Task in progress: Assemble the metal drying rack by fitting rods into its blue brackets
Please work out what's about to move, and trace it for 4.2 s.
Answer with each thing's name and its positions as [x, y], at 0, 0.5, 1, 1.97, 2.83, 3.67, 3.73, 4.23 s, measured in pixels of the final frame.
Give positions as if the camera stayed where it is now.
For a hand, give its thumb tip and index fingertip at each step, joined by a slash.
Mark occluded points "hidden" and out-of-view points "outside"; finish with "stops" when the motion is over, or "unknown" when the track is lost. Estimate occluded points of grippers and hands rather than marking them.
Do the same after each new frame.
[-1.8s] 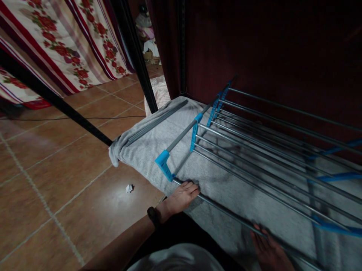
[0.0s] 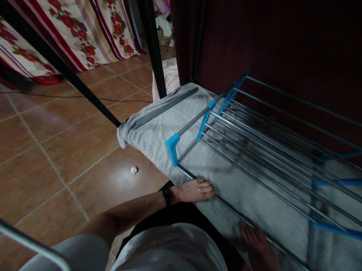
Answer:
single metal rod: [226, 205] [220, 199] [228, 201] [232, 203] [234, 205] [231, 205] stops
metal drying rack with blue brackets: [261, 149] [261, 149] [261, 149] [280, 145] [287, 146] stops
left hand: [207, 194]/[213, 196] [204, 192]/[214, 191] [220, 202]/[230, 201] [256, 227]/[271, 233] [265, 234]/[276, 238] [267, 240]/[278, 244] stops
right hand: [248, 244]/[239, 223] [250, 230]/[243, 223] unknown

